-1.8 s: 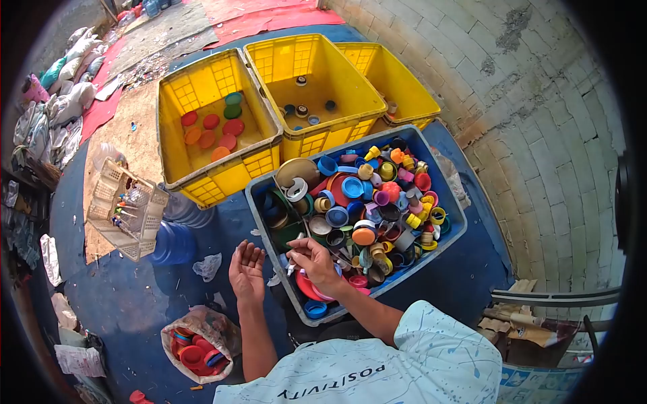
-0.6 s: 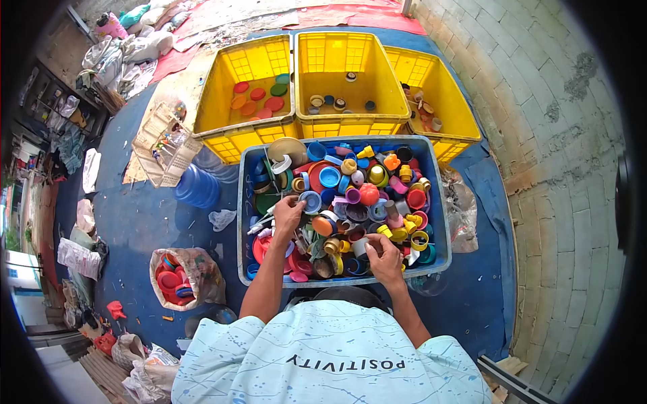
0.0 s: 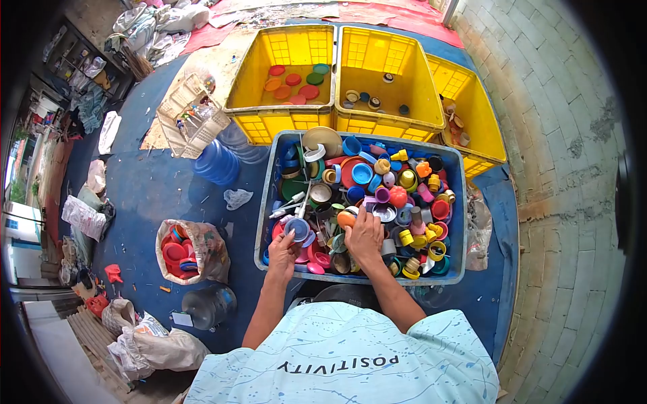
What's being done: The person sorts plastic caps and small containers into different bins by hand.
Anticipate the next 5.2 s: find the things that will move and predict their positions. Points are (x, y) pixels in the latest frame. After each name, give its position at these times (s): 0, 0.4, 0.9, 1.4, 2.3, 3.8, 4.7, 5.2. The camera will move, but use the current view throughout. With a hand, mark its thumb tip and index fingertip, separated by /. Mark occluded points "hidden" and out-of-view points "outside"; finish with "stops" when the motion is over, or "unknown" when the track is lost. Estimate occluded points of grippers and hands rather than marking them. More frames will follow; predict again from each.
pale blue round cap: (297, 229) (303, 228) (301, 224) (316, 206) (394, 115) hidden hidden hidden
white-rimmed dark cap: hidden (342, 225) (350, 213) (372, 212) (418, 126) hidden hidden hidden
small peach-orange lid: (346, 218) (346, 218) (346, 218) (346, 218) (346, 218) (346, 218) (345, 229) (418, 240)
left hand: (293, 231)/(293, 230) (297, 229)/(301, 227) (295, 225)/(299, 221) (304, 205)/(312, 205) (388, 112)/(389, 119) (300, 227)/(304, 224) (287, 224)/(291, 222) (370, 205)/(362, 185)
right hand: (348, 229)/(363, 207) (344, 232)/(356, 218) (357, 220)/(355, 216) (380, 212)/(375, 204) (428, 127)/(424, 124) (373, 245)/(375, 237) (350, 227)/(357, 215) (425, 244)/(427, 230)

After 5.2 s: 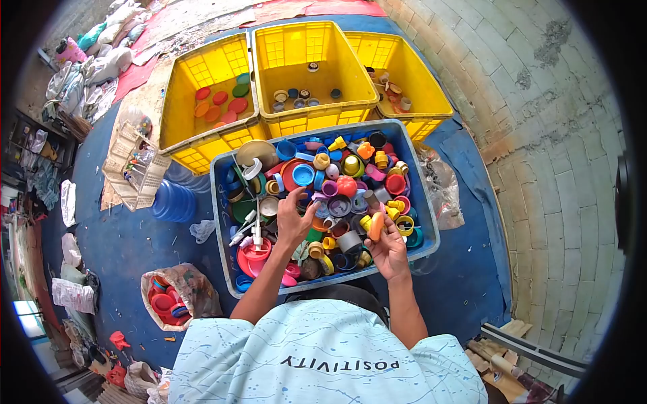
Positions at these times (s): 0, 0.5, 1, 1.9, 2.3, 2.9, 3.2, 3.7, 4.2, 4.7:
small peach-orange lid: (376, 226) (382, 241) (383, 237) (370, 232) (366, 234) (354, 242) (339, 246) (349, 230) (413, 192) (415, 156)
small purple cup: (330, 188) (329, 187) (273, 226) hidden hidden (283, 275) (269, 269) (293, 269) (409, 210) (439, 140)
beige ribbed cap: hidden hidden hidden hidden hidden (282, 252) (264, 250) (290, 245) (417, 185) (442, 124)
left hand: (318, 206)/(303, 189) (340, 194)/(327, 175) (263, 219)/(275, 205) (315, 261)/(313, 236) (317, 259)/(313, 244) (283, 259)/(285, 246) (260, 255)/(268, 244) (286, 252)/(292, 238) (412, 185)/(417, 182) (440, 121)/(443, 123)
right hand: (385, 228)/(383, 213) (406, 230)/(395, 224) (395, 216)/(388, 219) (377, 215)/(369, 215) (373, 220)/(362, 219) (335, 252)/(335, 240) (311, 263)/(309, 251) (343, 244)/(330, 234) (453, 184)/(448, 172) (464, 139)/(459, 136)

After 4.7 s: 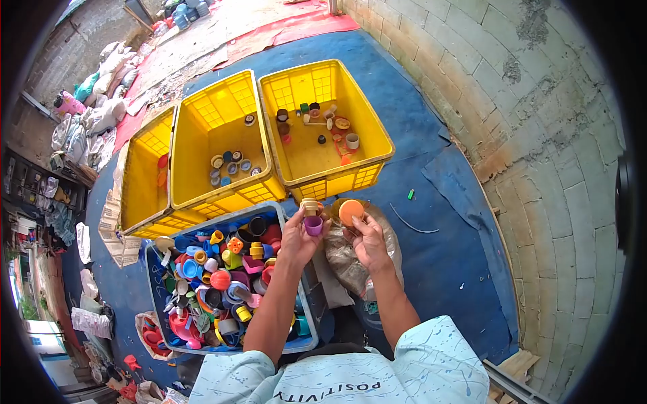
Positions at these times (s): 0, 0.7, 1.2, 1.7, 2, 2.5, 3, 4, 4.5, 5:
small peach-orange lid: (351, 212) (327, 149) stops
yellow round cap: (283, 317) (283, 317) (283, 317) (283, 317) (283, 317) (283, 317) (278, 318) (277, 313) (283, 318) (266, 324)
left hand: (301, 206)/(313, 204) (299, 199)/(315, 198) (292, 340)/(302, 342) (181, 342)/(189, 347) (169, 336)/(173, 335) (186, 337)/(190, 336) (190, 333)/(193, 332) (240, 329)/(228, 314) (245, 331)/(236, 318) (239, 322)/(229, 307)
right hand: (355, 217)/(355, 210) (357, 209)/(358, 204) (320, 282)/(319, 283) (243, 319)/(254, 326) (245, 316)/(251, 319) (245, 326)/(248, 321) (270, 322)/(269, 315) (276, 317)/(276, 318) (275, 319)/(288, 319) (273, 322)/(283, 313)

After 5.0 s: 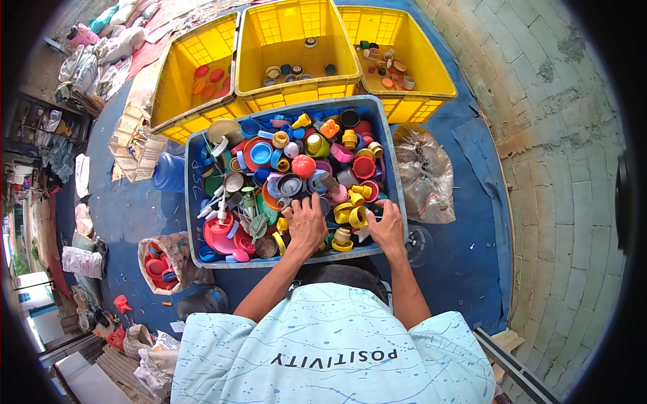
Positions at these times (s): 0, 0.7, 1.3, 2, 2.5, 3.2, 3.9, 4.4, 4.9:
translucent grey-blue cap: (320, 206) (277, 221) (259, 230) (283, 147) (293, 67) hidden hidden hidden hidden
translucent light blue cap: (317, 184) (317, 185) (318, 185) (329, 143) (322, 69) hidden hidden hidden hidden
large orange lid: (270, 195) (270, 195) (270, 195) (270, 195) (270, 195) (270, 195) (268, 193) (299, 188) (332, 198)
left hand: (320, 218)/(315, 196) (280, 226)/(273, 219) (259, 235)/(256, 227) (281, 154)/(282, 151) (289, 71)/(291, 73) (214, 183)/(220, 178) (208, 248)/(210, 245) (220, 231)/(223, 228) (267, 212)/(260, 201)
right hand: (370, 212)/(380, 203) (327, 177)/(329, 171) (321, 192)/(324, 183) (336, 145)/(336, 140) (328, 68)/(330, 68) (343, 138)/(343, 132) (258, 211)/(266, 206) (299, 190)/(302, 193) (353, 208)/(345, 202)

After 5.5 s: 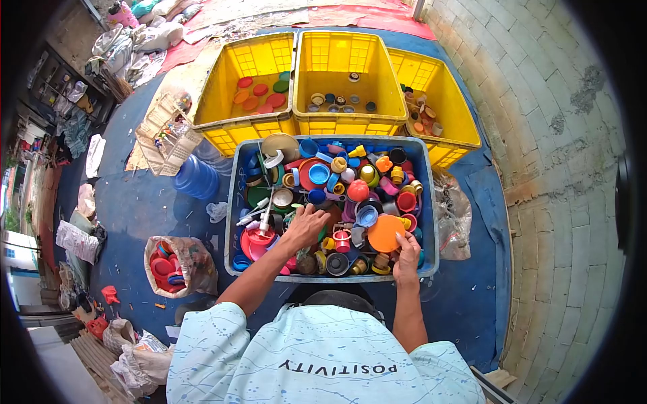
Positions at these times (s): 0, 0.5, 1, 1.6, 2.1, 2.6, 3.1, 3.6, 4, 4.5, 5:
large orange lid: (386, 233) (397, 217) (355, 202) (288, 187) (239, 139) (227, 98) hidden hidden hidden hidden hidden
large green lid: (308, 224) (304, 216) (281, 223) (265, 189) (259, 153) (236, 103) stops
left hand: (314, 232)/(328, 216) (296, 225)/(294, 214) (277, 241)/(276, 235) (232, 194)/(235, 191) (206, 145)/(211, 146) (204, 148)/(210, 146) (247, 198)/(246, 196) (261, 224)/(260, 223) (253, 229)/(250, 227) (256, 221)/(269, 212) (254, 216)/(257, 212)
right hand: (399, 233)/(399, 229) (405, 226)/(406, 222) (368, 209)/(362, 205) (299, 197)/(302, 191) (246, 147)/(253, 145) (269, 142)/(278, 140) (317, 204)/(323, 202) (298, 204)/(305, 215) (297, 215)/(298, 223) (311, 235)/(306, 240) (301, 232)/(299, 235)

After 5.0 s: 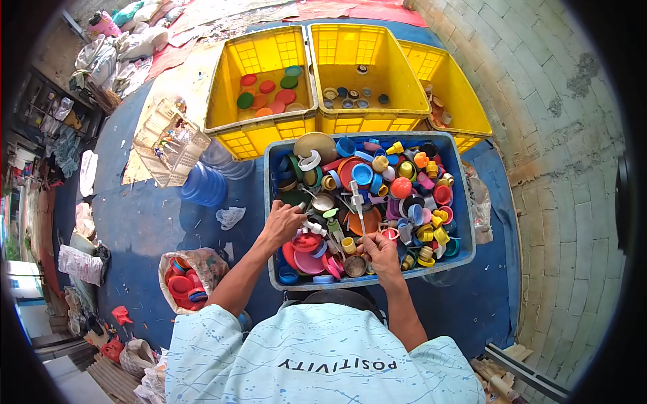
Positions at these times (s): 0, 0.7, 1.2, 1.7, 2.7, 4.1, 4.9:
white pump dispenser with tube: (314, 227) (235, 253) (153, 258) (156, 229) (146, 143) hidden hidden
white pump dispenser with tube: (357, 201) (278, 215) (158, 246) (152, 218) (149, 137) hidden hidden
left hand: (299, 225)/(302, 220) (247, 273)/(247, 263) (163, 276)/(163, 270) (164, 240)/(165, 237) (152, 156)/(155, 158) (214, 258)/(220, 259) (313, 135)/(302, 130)
right hand: (364, 237)/(359, 241) (288, 257)/(288, 251) (172, 273)/(172, 270) (163, 237)/(165, 236) (168, 153)/(171, 148) (238, 280)/(243, 269) (399, 244)/(399, 235)

